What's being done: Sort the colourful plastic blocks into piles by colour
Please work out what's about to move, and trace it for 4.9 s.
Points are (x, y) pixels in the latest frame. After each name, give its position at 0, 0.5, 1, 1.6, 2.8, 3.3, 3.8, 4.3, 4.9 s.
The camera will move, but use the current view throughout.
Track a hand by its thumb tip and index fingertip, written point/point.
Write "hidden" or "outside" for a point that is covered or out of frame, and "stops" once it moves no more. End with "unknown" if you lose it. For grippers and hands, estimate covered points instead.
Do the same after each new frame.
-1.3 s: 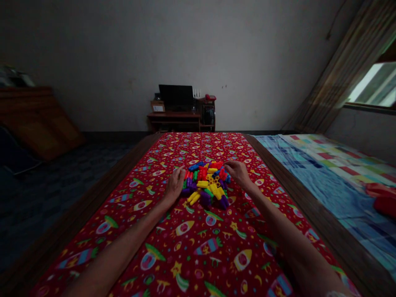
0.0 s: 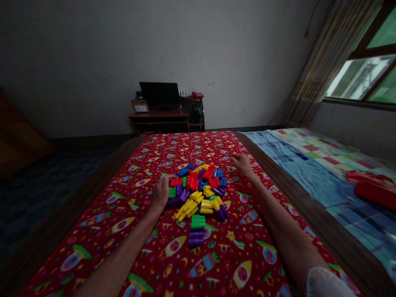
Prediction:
yellow plastic block: hidden hidden (211, 172) (224, 157) (236, 164) (236, 164) (236, 164) (236, 164) hidden
yellow plastic block: (198, 169) (198, 169) (198, 169) (198, 169) (235, 157) stops
yellow plastic block: (209, 191) (209, 191) (209, 191) (209, 191) (209, 191) (206, 193) (231, 177) (252, 165) (252, 165)
yellow plastic block: (197, 197) (197, 197) (197, 197) (197, 197) (197, 197) (197, 197) (197, 197) (194, 197) (243, 163)
right hand: (231, 158)/(229, 158) (212, 166)/(209, 166) unknown

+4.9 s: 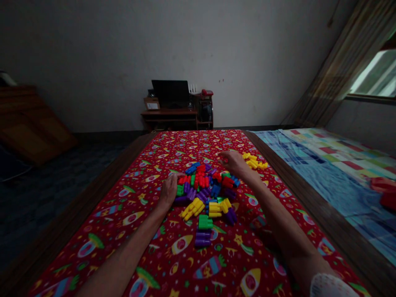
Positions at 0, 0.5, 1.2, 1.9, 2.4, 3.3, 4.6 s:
yellow plastic block: (187, 212) (187, 213) (245, 154) (245, 155) (245, 155) hidden hidden
yellow plastic block: (225, 205) (225, 205) (225, 205) (225, 205) (225, 205) (225, 205) (255, 156)
right hand: (221, 165)/(218, 161) (187, 213)/(188, 211) (241, 152)/(244, 158) (252, 150)/(251, 147) (201, 204)/(203, 198) unknown

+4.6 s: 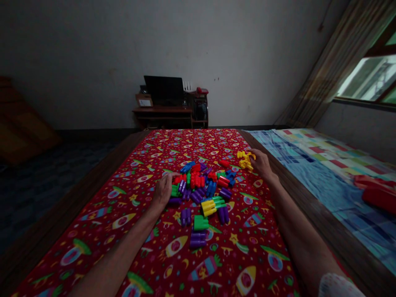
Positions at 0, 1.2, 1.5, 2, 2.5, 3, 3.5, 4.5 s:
pile of mixed plastic blocks: (199, 193) (199, 193) (199, 193) (199, 193) (199, 193) (199, 193) (191, 195) (182, 196)
yellow plastic block: (209, 208) (252, 159) (252, 161) hidden hidden hidden hidden hidden
left hand: (170, 174)/(179, 178) (170, 174)/(179, 177) (170, 174)/(178, 177) (170, 175)/(179, 177) (170, 175)/(179, 178) (171, 175)/(179, 177) (164, 172)/(174, 168) (149, 168)/(160, 169)
right hand: (251, 157)/(246, 151) (255, 163)/(254, 160) (256, 165)/(256, 161) (249, 155)/(249, 151) (234, 157)/(239, 160) (221, 164)/(218, 161) (197, 160)/(190, 165) (196, 165)/(192, 166)

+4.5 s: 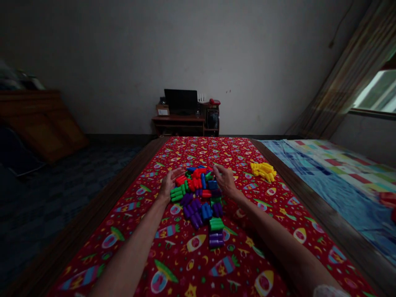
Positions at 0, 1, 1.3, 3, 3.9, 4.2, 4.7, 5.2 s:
red plastic block: (199, 173) (199, 173) (195, 173) (234, 163) (234, 163) (234, 163) hidden hidden
red plastic block: (195, 184) (195, 184) (195, 184) (194, 184) (232, 162) (233, 165) hidden hidden
red plastic block: hidden hidden hidden hidden (196, 181) (196, 181) (227, 166) (229, 167)
right hand: (213, 169)/(209, 170) (227, 162)/(225, 157) (201, 175)/(196, 173) (196, 183)/(190, 178) (230, 159)/(226, 155) (197, 184)/(193, 181) (226, 168)/(224, 162) (194, 179)/(191, 180)

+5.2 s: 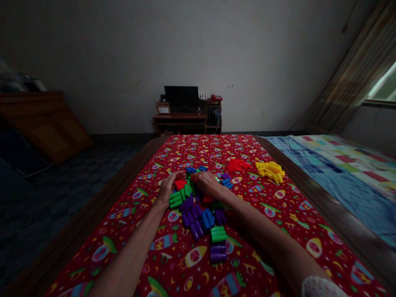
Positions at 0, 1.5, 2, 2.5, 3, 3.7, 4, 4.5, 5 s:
red plastic block: (194, 177) (227, 167) (233, 167) hidden hidden hidden hidden hidden hidden
red plastic block: (208, 199) (208, 199) (208, 199) (207, 175) (213, 166) (239, 167) hidden hidden hidden
left hand: (177, 174)/(183, 174) (177, 174)/(182, 173) (178, 175)/(182, 173) (180, 175)/(186, 175) (203, 193)/(203, 190) (181, 188)/(181, 188) (180, 185)/(180, 185) (191, 177)/(192, 173) (179, 176)/(181, 174)
right hand: (194, 181)/(191, 182) (224, 166)/(226, 169) (215, 190)/(214, 190) (206, 176)/(209, 177) (215, 166)/(213, 165) (246, 158)/(243, 158) (223, 165)/(218, 165) (218, 168)/(216, 166) (213, 165)/(210, 167)

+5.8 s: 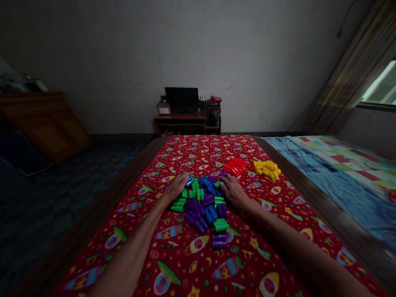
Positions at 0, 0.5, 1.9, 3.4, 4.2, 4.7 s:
green plastic block: hidden hidden (218, 201) (272, 185) (284, 194) (284, 194)
green plastic block: hidden hidden hidden (187, 194) (216, 201) (274, 188)
left hand: (189, 177)/(193, 175) (214, 206)/(216, 196) (185, 194)/(189, 192) (192, 194)/(193, 191) (215, 201)/(212, 190) (190, 198)/(189, 195)
right hand: (220, 182)/(216, 180) (212, 181)/(210, 183) (215, 205)/(215, 196) (268, 179)/(268, 181) (222, 201)/(215, 197) (276, 182)/(274, 181)

